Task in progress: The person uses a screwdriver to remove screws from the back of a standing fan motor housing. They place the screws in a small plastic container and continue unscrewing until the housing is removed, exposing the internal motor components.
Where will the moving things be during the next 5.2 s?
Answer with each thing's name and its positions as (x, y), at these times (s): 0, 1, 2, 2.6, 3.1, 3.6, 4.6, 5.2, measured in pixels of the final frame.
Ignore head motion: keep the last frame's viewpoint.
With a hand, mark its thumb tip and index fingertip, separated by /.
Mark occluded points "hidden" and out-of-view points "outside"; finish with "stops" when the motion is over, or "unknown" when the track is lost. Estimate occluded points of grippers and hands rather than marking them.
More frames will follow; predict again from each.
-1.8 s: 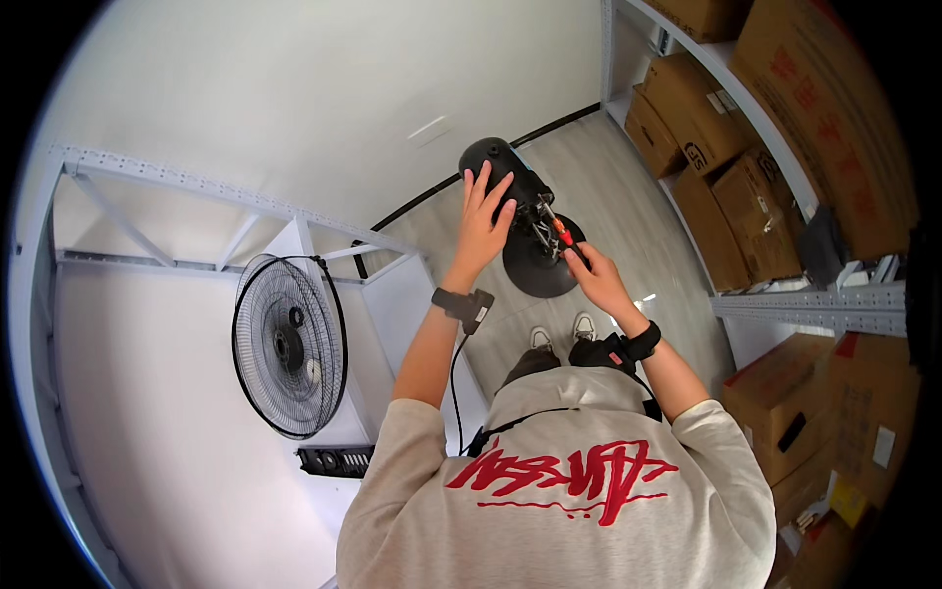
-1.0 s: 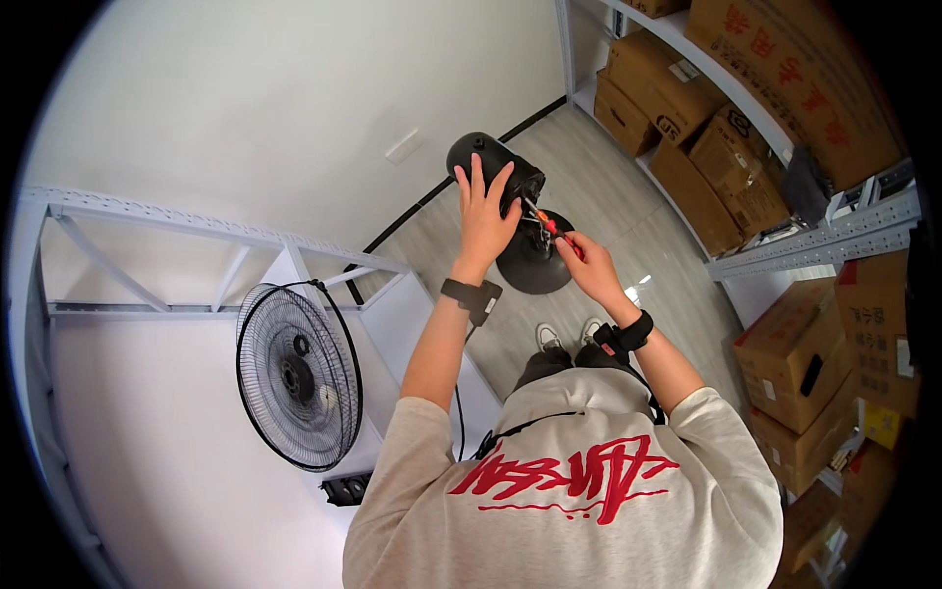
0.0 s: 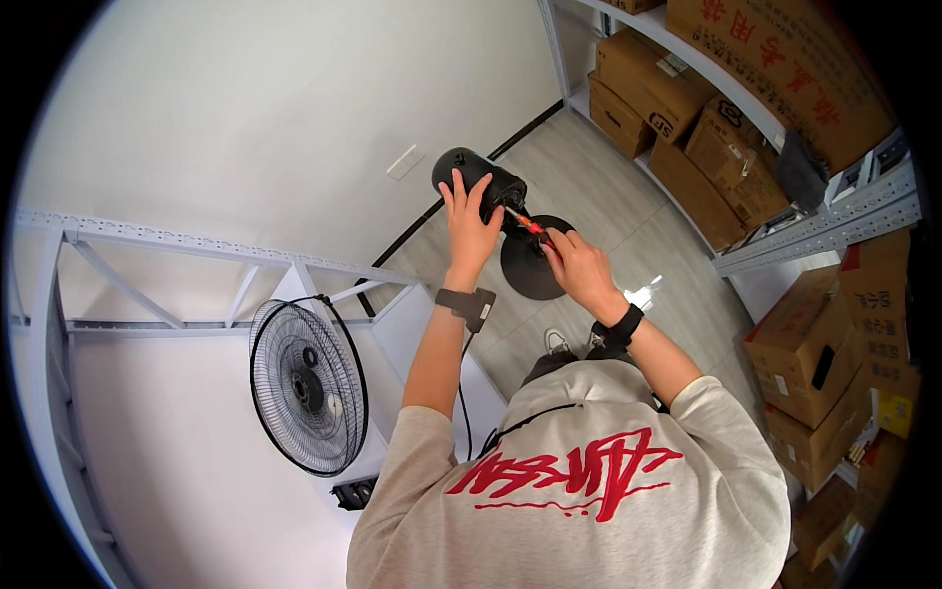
right hand: (546, 250)/(550, 234) (541, 243)/(546, 239) (537, 245)/(538, 256) (538, 243)/(534, 254) (545, 240)/(531, 255) (538, 243)/(537, 255) (540, 241)/(528, 256) (541, 242)/(528, 257)

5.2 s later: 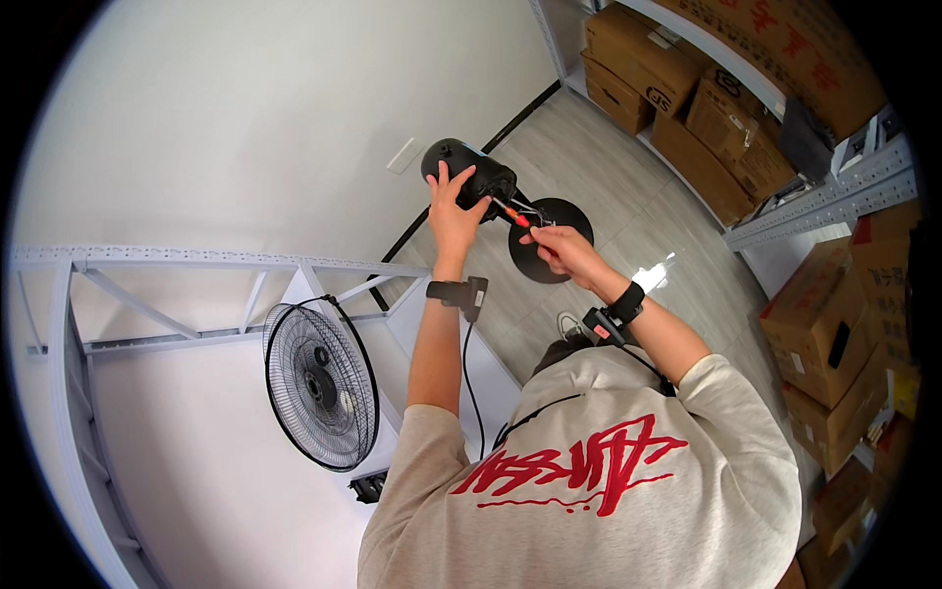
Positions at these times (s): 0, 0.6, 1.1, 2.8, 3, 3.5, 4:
right hand: (534, 229)/(523, 245) (532, 229)/(535, 236) (530, 232)/(535, 222) (541, 219)/(529, 248) (530, 228)/(541, 234) (537, 217)/(532, 241) (535, 222)/(541, 245)

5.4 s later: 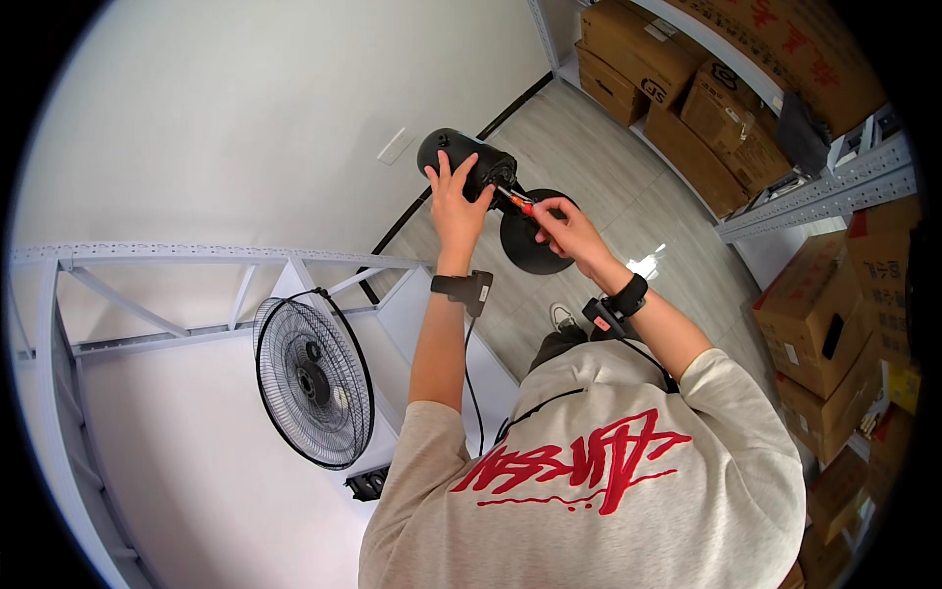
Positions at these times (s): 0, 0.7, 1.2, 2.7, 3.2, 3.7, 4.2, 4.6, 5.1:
red and black screwdriver: (530, 211) (532, 209) (538, 217) (554, 313) (575, 279) (593, 245) (585, 256) (584, 264) (573, 291)
right hand: (535, 209)/(535, 218) (536, 224)/(543, 214) (542, 231)/(548, 220) (561, 325)/(565, 313) (582, 289)/(582, 280) (600, 255)/(599, 250) (595, 264)/(591, 259) (592, 271)/(590, 265) (582, 295)/(581, 290)

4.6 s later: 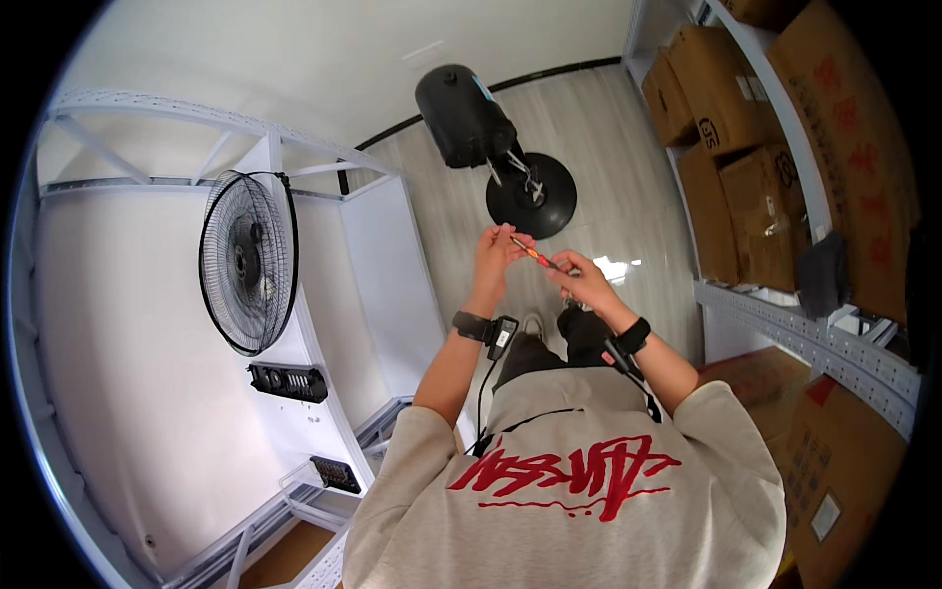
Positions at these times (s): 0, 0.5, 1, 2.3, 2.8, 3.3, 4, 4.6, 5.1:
red and black screwdriver: (543, 261) (522, 280) (513, 282) (506, 259) (518, 255) (542, 236) (529, 202) (526, 182) (522, 192)
left hand: (507, 226)/(513, 230) (483, 256)/(491, 261) (478, 255)/(486, 262) (466, 227)/(480, 232) (475, 224)/(488, 226) (507, 220)/(517, 218) (479, 192)/(485, 189) (494, 146)/(510, 144) (491, 147)/(504, 136)
right hand: (547, 273)/(550, 265) (528, 288)/(531, 282) (518, 291)/(521, 287) (510, 271)/(516, 266) (523, 267)/(527, 261) (544, 248)/(544, 251) (539, 222)/(537, 203) (536, 194)/(537, 179) (527, 202)/(527, 184)

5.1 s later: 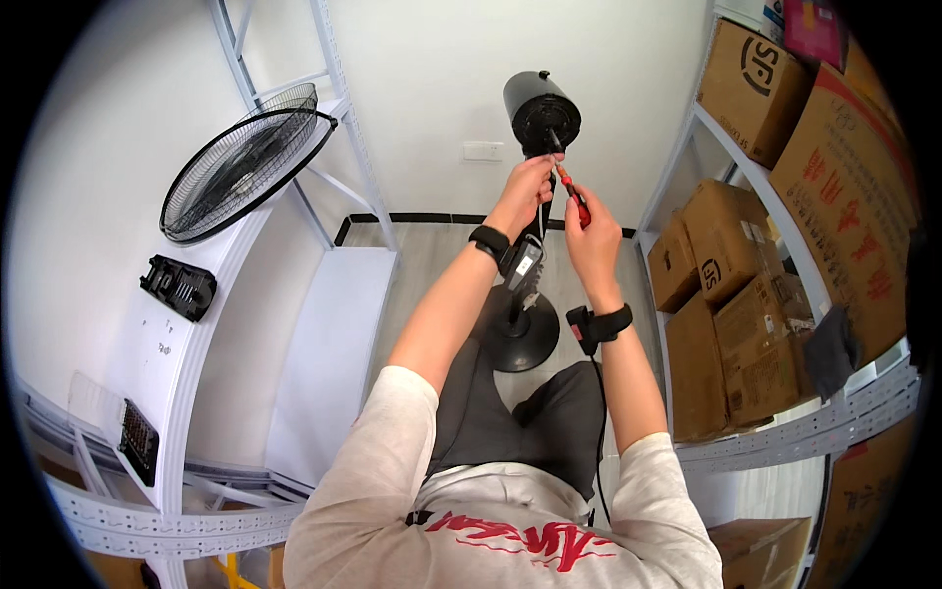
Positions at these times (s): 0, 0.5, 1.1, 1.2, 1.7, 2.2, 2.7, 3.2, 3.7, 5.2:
red and black screwdriver: (571, 190) (566, 177) (566, 176) (567, 175) (570, 171) (574, 170) (573, 167) (574, 171) stops
left hand: (549, 159)/(563, 158) (549, 150)/(560, 152) (553, 147)/(561, 157) (554, 146)/(562, 157) (499, 112)/(496, 108) (539, 109)/(540, 88) (537, 113)/(538, 92) (536, 112)/(537, 90) (533, 118)/(524, 90) (554, 157)/(569, 167)
right hand: (573, 200)/(578, 185) (571, 188)/(574, 176) (571, 187)/(574, 177) (570, 182)/(572, 172) (570, 173)/(575, 173) (573, 178)/(588, 192) (572, 169)/(586, 173) (576, 181)/(585, 178) stops

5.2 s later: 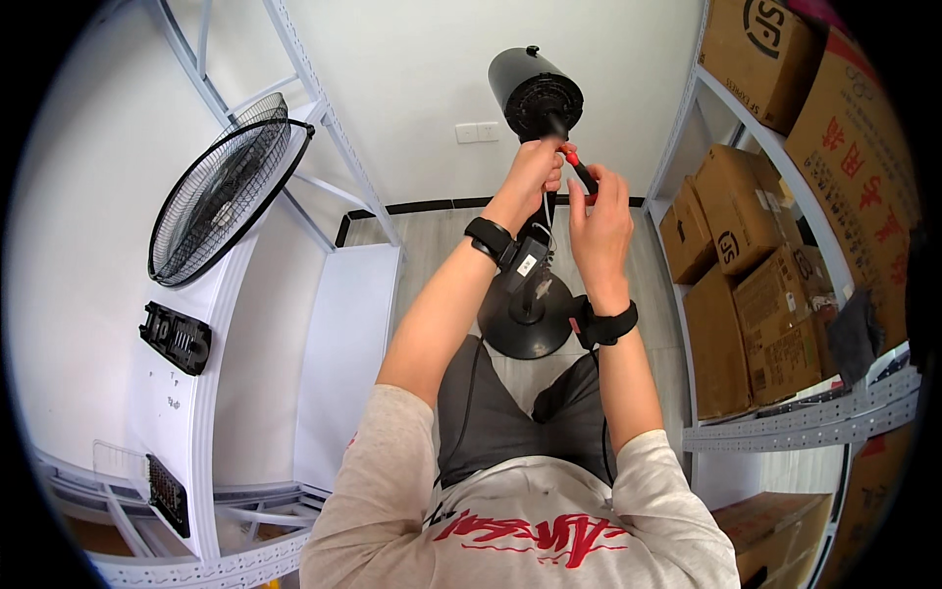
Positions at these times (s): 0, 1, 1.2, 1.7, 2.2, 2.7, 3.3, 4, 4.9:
red and black screwdriver: (577, 166) (569, 180) (572, 182) (555, 148) (554, 144) (552, 147) (551, 151) stops
left hand: (555, 143)/(572, 152) (536, 129)/(556, 146) (525, 136)/(540, 145) (489, 146)/(496, 145) (529, 123)/(507, 76) (530, 128)/(509, 80) (530, 130)/(509, 81) (532, 135)/(511, 83) (539, 132)/(512, 80)
right hand: (583, 179)/(594, 170) (582, 206)/(585, 191) (585, 207)/(588, 193) (566, 171)/(570, 154) (563, 165)/(567, 149) (561, 170)/(567, 156) (556, 171)/(564, 156) stops

